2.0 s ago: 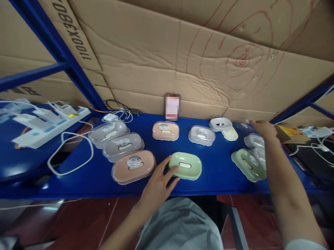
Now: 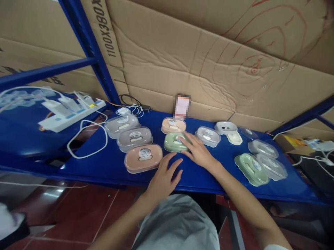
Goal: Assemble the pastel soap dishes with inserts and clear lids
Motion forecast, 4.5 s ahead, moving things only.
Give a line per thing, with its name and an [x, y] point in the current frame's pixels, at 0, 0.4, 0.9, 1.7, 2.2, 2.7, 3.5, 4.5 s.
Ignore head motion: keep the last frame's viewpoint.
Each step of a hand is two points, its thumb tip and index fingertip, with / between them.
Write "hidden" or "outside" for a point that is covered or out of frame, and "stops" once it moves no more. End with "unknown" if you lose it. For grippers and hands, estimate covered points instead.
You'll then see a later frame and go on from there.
grey soap dish body: [208, 136] [204, 136] [196, 129] stops
grey soap dish body: [225, 128] [225, 128] [225, 131] [202, 158] [194, 162] [212, 154] [201, 157] [196, 163]
clear lid with sticker: [249, 133] [249, 133] [249, 133] [249, 133] [251, 134] [241, 137] [223, 143] [203, 161]
clear lid with sticker: [208, 134] [205, 133] [197, 127] stops
cream soap dish tray: [234, 138] [234, 138] [236, 139] [220, 145] [209, 163] stops
left hand: [178, 170]/[183, 160] [182, 173]/[185, 167] [182, 173]/[185, 167] [185, 178]/[197, 167] [192, 175]/[194, 172] [209, 164]/[213, 162] [197, 165]/[201, 158] [189, 173]/[189, 150]
right hand: [182, 152]/[178, 136] [205, 139]/[211, 131] [221, 137]/[219, 133] [215, 151]/[213, 146] [231, 139]/[228, 135] unknown

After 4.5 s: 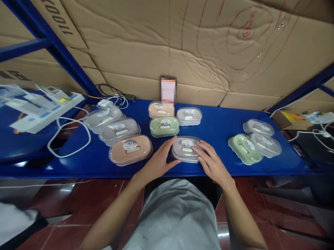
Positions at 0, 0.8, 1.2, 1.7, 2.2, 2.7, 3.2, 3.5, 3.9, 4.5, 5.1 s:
green soap dish body: [245, 149] [245, 149] [245, 149] [239, 146] [229, 130] [230, 113] [224, 97] [224, 97] [224, 97] [227, 124] [222, 121]
pink soap dish body: [130, 150] [130, 150] [130, 150] [137, 152] [195, 139] [193, 135] [192, 129] [194, 133] [195, 121] [196, 123] [195, 120]
grey soap dish body: [187, 149] [188, 149] [211, 129] [210, 117] [210, 117] [210, 117] [208, 115] [208, 117] [210, 115] stops
clear lid with sticker: [187, 147] [189, 148] [213, 127] [219, 116] [219, 116] [212, 91] [218, 91] stops
clear lid with sticker: [130, 147] [130, 147] [130, 147] [136, 148] [196, 136] [193, 132] [192, 119] [195, 115] stops
clear lid with sticker: [248, 147] [248, 147] [248, 147] [240, 143] [228, 128] [232, 128] [234, 126] [234, 126] [234, 123] [233, 120] [232, 123]
left hand: [179, 159]/[177, 137] [180, 159]/[180, 138] [177, 157]/[182, 142] [139, 164]/[140, 155] [194, 152]/[199, 140] [193, 146]/[195, 134] [190, 149]/[196, 147] [192, 150]/[194, 146] [188, 141]/[195, 140] [190, 151]/[195, 149] [191, 151]/[195, 149]
right hand: [199, 159]/[193, 147] [196, 161]/[194, 148] [211, 140]/[214, 127] [234, 152]/[238, 141] [217, 123]/[217, 113] [215, 119]/[215, 111] [208, 122]/[207, 111] [209, 123]/[204, 116] [220, 119]/[221, 109] [228, 132]/[230, 124] [222, 129]/[217, 119]

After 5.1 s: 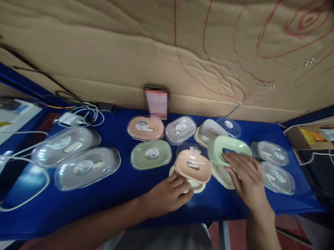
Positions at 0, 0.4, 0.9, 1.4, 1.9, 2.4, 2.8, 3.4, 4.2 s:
green soap dish body: [229, 151] [228, 123] stops
pink soap dish body: [193, 166] [192, 166] [192, 158] stops
grey soap dish body: [277, 178] [277, 178] [265, 184] [209, 185] [191, 173] [209, 156] [209, 156] [237, 170] [231, 167]
grey soap dish body: [270, 153] [270, 153] [270, 153] [270, 153] [270, 153] [270, 153] [270, 153] [270, 153] [273, 159]
clear lid with sticker: [280, 177] [280, 177] [269, 182] [215, 183] [210, 142] [212, 138] stops
clear lid with sticker: [273, 152] [273, 152] [273, 152] [273, 152] [273, 152] [273, 152] [273, 152] [273, 152] [279, 158]
cream soap dish tray: hidden hidden hidden hidden [183, 219] [184, 203] [181, 195] [205, 164] [208, 118]
left hand: [186, 195]/[191, 192] [184, 194]/[188, 192] [188, 191]/[189, 190] [196, 202]/[190, 165] [175, 185]/[190, 175] [196, 224]/[197, 210] [195, 222]/[197, 207] [210, 196]/[221, 195] [233, 211]/[243, 204]
right hand: [228, 168]/[223, 154] [246, 145]/[243, 131] [260, 195]/[272, 178] [212, 206]/[226, 174] [203, 158]/[218, 141] [221, 146]/[217, 138] [232, 155]/[232, 144] [235, 182]/[226, 171] [269, 166]/[283, 158]

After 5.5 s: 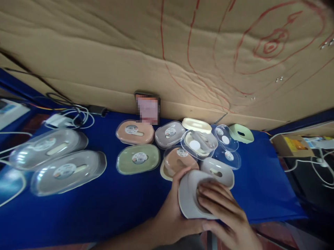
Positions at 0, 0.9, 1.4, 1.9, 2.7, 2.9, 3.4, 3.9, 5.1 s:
green soap dish body: [138, 159] [138, 159] [140, 167] [141, 173] [128, 199] [128, 199] [128, 199] [128, 199] [138, 150]
pink soap dish body: [135, 132] [135, 132] [135, 132] [135, 132] [137, 133] [132, 138] stops
grey soap dish body: [201, 194] [231, 136] stops
clear lid with sticker: [139, 158] [139, 158] [137, 164] [127, 160] [104, 173] stops
clear lid with sticker: [133, 130] [133, 130] [133, 130] [133, 130] [136, 128] [115, 132] [116, 123] stops
clear lid with sticker: [170, 132] [170, 132] [170, 132] [170, 132] [170, 132] [168, 134] [175, 124] [175, 125] hidden
cream soap dish tray: hidden [198, 186] [219, 136] stops
left hand: [208, 232]/[189, 170] [198, 226]/[178, 165] [134, 181]/[136, 166] [122, 178]/[128, 167] [123, 140]/[136, 128] [116, 140]/[124, 131] [131, 148]/[138, 141] [123, 142]/[131, 137] [134, 165]/[139, 155]
right hand: [212, 225]/[205, 198] [206, 207]/[201, 195] [206, 163]/[207, 147] [144, 192]/[138, 178] [163, 164]/[153, 156] [170, 146]/[163, 130] [173, 131]/[167, 127] [163, 146]/[159, 139] [145, 215]/[138, 211]

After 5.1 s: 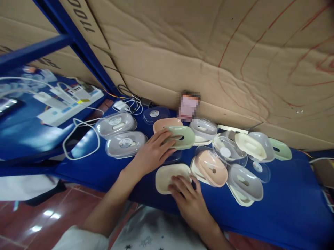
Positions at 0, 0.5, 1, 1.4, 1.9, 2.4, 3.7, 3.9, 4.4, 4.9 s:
grey soap dish body: [126, 144] [131, 147] [141, 162] [138, 169] [162, 124] [155, 112] stops
grey soap dish body: [116, 125] [116, 125] [116, 125] [116, 125] [116, 125] [120, 127] [239, 162] [241, 162] [230, 151] [210, 126]
clear lid with sticker: [125, 142] [130, 146] [143, 143] [142, 141] stops
clear lid with sticker: [115, 122] [115, 122] [115, 122] [115, 122] [115, 122] [117, 124] [213, 131] [221, 128] [221, 128] hidden
cream soap dish tray: hidden hidden hidden hidden [134, 173] [142, 168] [148, 162] stops
cream soap dish tray: hidden hidden hidden hidden hidden hidden hidden [257, 171] [242, 163] [234, 147]
left hand: [174, 149]/[177, 143] [133, 156]/[132, 141] [132, 147]/[136, 138] [109, 165]/[117, 152] [111, 164]/[111, 152] [124, 136]/[115, 116] [213, 149]/[211, 126] [236, 174]/[240, 149] [224, 163]/[228, 155] [217, 139]/[228, 134]
right hand: [174, 194]/[168, 189] [173, 192]/[165, 183] [143, 178]/[136, 167] [130, 185]/[133, 171] [155, 147]/[146, 138] [143, 185]/[136, 178] [257, 173]/[250, 161] [252, 174]/[244, 162] [244, 170]/[242, 158] [257, 154]/[260, 147]

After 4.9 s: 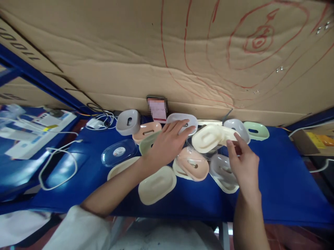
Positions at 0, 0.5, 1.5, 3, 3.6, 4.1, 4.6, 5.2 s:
pink soap dish body: [193, 164] [192, 161] [157, 191] [154, 188] [153, 192] [150, 197] [287, 186] [265, 172]
grey soap dish body: [182, 124] [176, 129] stops
clear lid with sticker: hidden [183, 151] [183, 151] [155, 186] [153, 191] [151, 194] [297, 189] [269, 172]
cream soap dish tray: [180, 171] [180, 171] [180, 171] [180, 171] [180, 171] [180, 171] [195, 185] [185, 185]
cream soap dish tray: [210, 138] [203, 144] stops
left hand: [184, 135]/[194, 128] [160, 200]/[167, 195] [155, 208]/[154, 188] [159, 206]/[146, 174] [152, 204]/[150, 176] [151, 212]/[148, 180] [184, 204]/[193, 197] [182, 201]/[186, 197]
right hand: [225, 141]/[231, 133] [195, 181]/[191, 170] [170, 209]/[161, 205] [171, 204]/[160, 198] [166, 212]/[153, 208] [166, 209]/[153, 202] [266, 191]/[310, 193] [228, 186]/[227, 176]

